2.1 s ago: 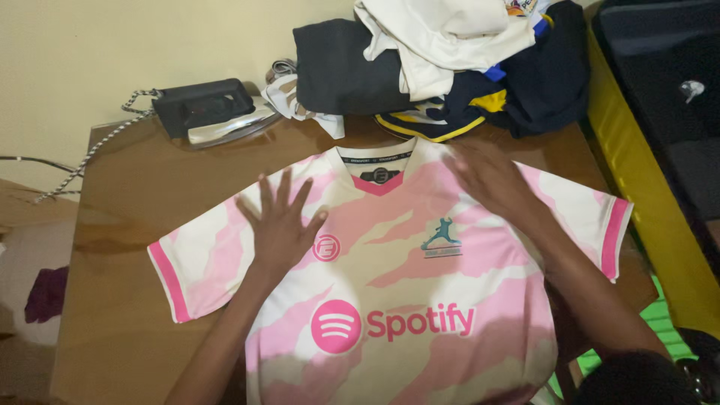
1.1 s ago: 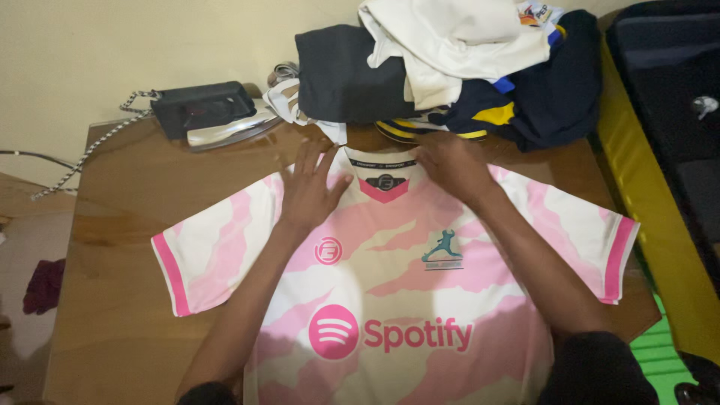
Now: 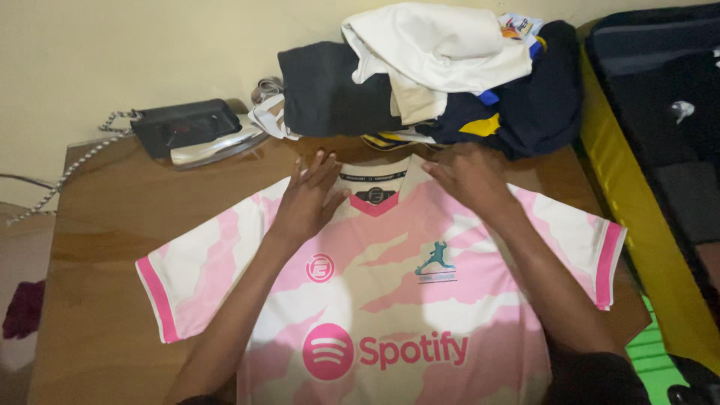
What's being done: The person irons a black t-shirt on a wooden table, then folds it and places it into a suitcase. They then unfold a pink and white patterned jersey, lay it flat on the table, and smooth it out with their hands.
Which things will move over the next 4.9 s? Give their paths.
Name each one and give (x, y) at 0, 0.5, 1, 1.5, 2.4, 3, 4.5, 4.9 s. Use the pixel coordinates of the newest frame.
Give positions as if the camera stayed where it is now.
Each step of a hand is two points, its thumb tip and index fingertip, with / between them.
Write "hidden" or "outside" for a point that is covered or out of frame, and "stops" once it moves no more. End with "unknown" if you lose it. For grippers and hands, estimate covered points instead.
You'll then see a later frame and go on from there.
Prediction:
pink and white patterned jersey: (388, 300) (388, 300) (388, 300) (388, 300) (403, 304) (394, 308) (382, 299) (382, 299)
left hand: (346, 197)/(337, 166) (307, 238)/(292, 204) (296, 250)/(277, 215) (289, 264)/(275, 242) (246, 385)/(243, 376) (229, 386)/(236, 376) (297, 228)/(276, 199) (285, 238)/(265, 209)
right hand: (428, 170)/(441, 163) (448, 183)/(450, 152) (499, 217)/(500, 188) (516, 250)/(513, 220) (592, 337)/(600, 355) (581, 379)/(588, 371) (412, 208)/(415, 168) (408, 214)/(410, 173)

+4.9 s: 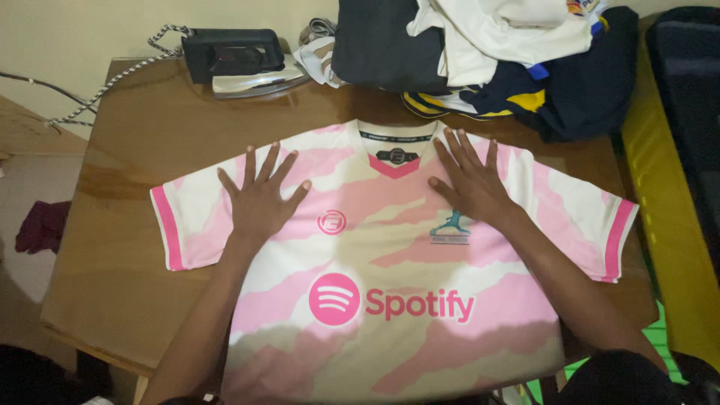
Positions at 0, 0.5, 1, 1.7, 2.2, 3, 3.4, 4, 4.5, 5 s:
left hand: (307, 187)/(291, 157) (360, 168)/(339, 132) (369, 164)/(351, 126) (372, 160)/(356, 124) (371, 158)/(353, 121) (370, 158)/(353, 119) (366, 152)/(352, 122) (255, 199)/(247, 172) (231, 201)/(223, 174) (202, 192)/(195, 175)
right hand: (431, 182)/(439, 140) (404, 119)/(420, 100) (426, 160)/(433, 124) (496, 151)/(530, 126) (473, 149)/(480, 134) (427, 153)/(428, 118) (419, 157)/(423, 126) (367, 149)/(361, 119) (365, 151)/(360, 121) (282, 191)/(272, 155)

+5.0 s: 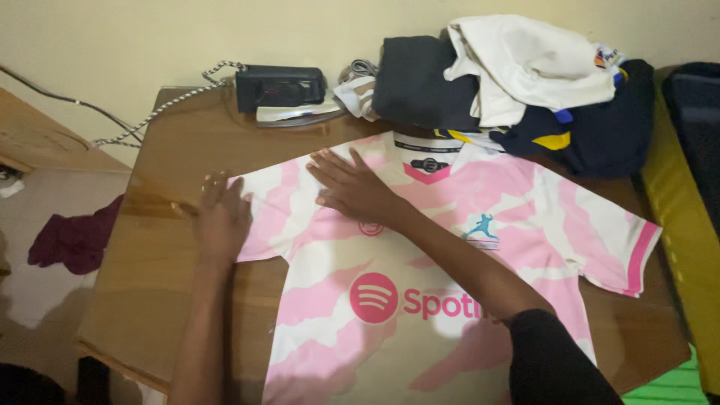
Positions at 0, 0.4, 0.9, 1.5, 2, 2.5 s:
black and silver clothes iron: (287, 96) (287, 96) (287, 96) (287, 96) (261, 91) (295, 127)
left hand: (245, 198)/(239, 182) (216, 194)/(210, 185) (219, 192)/(211, 177) (248, 119)/(230, 101) (220, 93)/(210, 88) (202, 171)/(194, 161)
right hand: (320, 203)/(313, 168) (311, 195)/(300, 165) (309, 195)/(300, 167) (283, 99)/(279, 91) (280, 64)/(258, 71) (319, 51)/(286, 87)

